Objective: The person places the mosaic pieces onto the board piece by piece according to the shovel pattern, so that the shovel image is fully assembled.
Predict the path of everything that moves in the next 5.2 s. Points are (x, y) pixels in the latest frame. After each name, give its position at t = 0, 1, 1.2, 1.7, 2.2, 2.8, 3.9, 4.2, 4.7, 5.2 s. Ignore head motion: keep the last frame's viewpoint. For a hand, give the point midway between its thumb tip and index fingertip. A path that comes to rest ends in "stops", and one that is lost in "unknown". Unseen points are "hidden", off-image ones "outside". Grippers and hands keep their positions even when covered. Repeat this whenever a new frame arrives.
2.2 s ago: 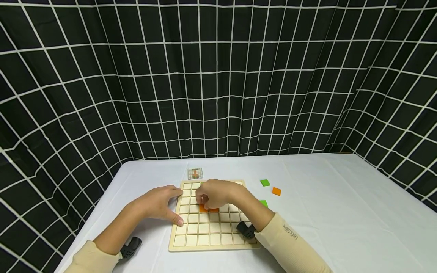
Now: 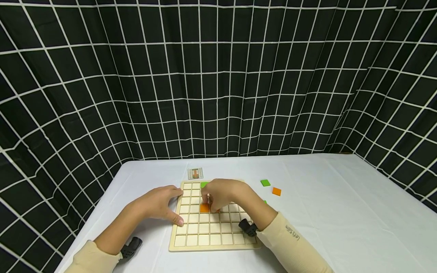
orange square tile: (277, 191) (277, 191) (277, 191) (277, 191) (277, 191) (277, 192) (272, 184) (270, 183) (267, 183) (264, 184)
right hand: (215, 208) (224, 206) (227, 206) (248, 194) (272, 187) (276, 191) (273, 183) (271, 182) (268, 182) (266, 181)

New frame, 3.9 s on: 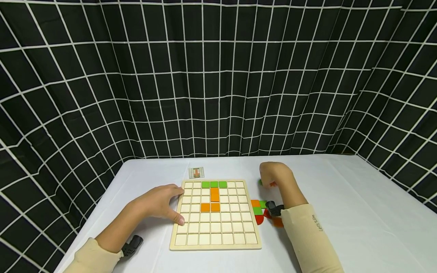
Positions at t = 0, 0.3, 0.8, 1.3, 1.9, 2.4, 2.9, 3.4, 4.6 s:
orange square tile: (273, 184) (271, 183) (269, 183) (266, 184) hidden hidden hidden hidden (213, 219)
right hand: (275, 184) (273, 182) (270, 182) (267, 181) (254, 187) (230, 199) (227, 204) (222, 207) (217, 216)

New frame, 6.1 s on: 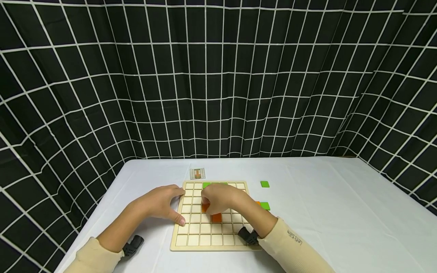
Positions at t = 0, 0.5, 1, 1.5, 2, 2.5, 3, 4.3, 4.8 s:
orange square tile: (205, 209) (205, 208) (205, 209) (205, 215) stops
right hand: (213, 209) (213, 208) (211, 209) (211, 211) (211, 213) (210, 216) (224, 211) (263, 205) (261, 203)

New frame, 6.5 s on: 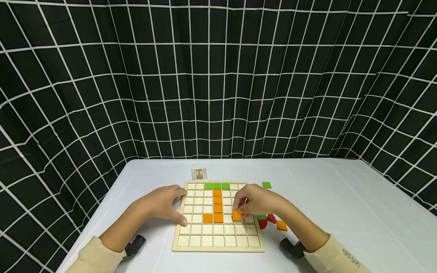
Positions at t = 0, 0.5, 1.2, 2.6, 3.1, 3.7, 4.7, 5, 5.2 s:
orange square tile: (237, 215) (233, 217) (228, 217) stops
right hand: (241, 213) (238, 214) (234, 217) (236, 242) (233, 238) (230, 231) (258, 211) (270, 207) (273, 209)

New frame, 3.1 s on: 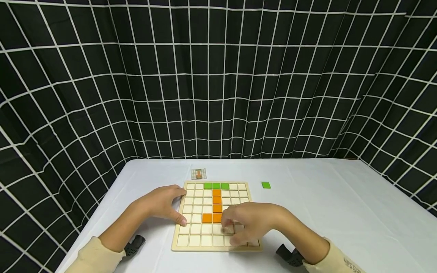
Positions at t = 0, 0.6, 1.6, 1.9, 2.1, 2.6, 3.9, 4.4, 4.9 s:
green square tile: hidden hidden hidden (265, 208) (264, 208) (265, 209) (231, 215) (222, 218) (210, 216)
right hand: (233, 238) (230, 231) (258, 211) (270, 207) (272, 209) (272, 211) (235, 214) (226, 216) (215, 214)

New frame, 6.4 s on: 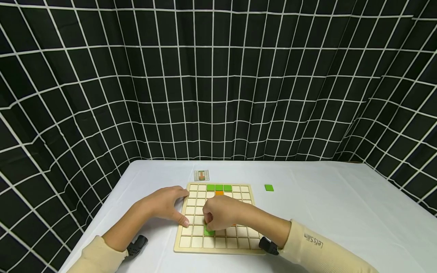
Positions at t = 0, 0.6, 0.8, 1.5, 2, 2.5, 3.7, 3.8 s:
orange square tile: (284, 230) (284, 230) (284, 230) (284, 230) (286, 225) (283, 224) (241, 227) (237, 227)
right hand: (215, 229) (223, 228) (231, 228) (285, 229) (292, 230) (290, 227) (247, 231) (242, 230)

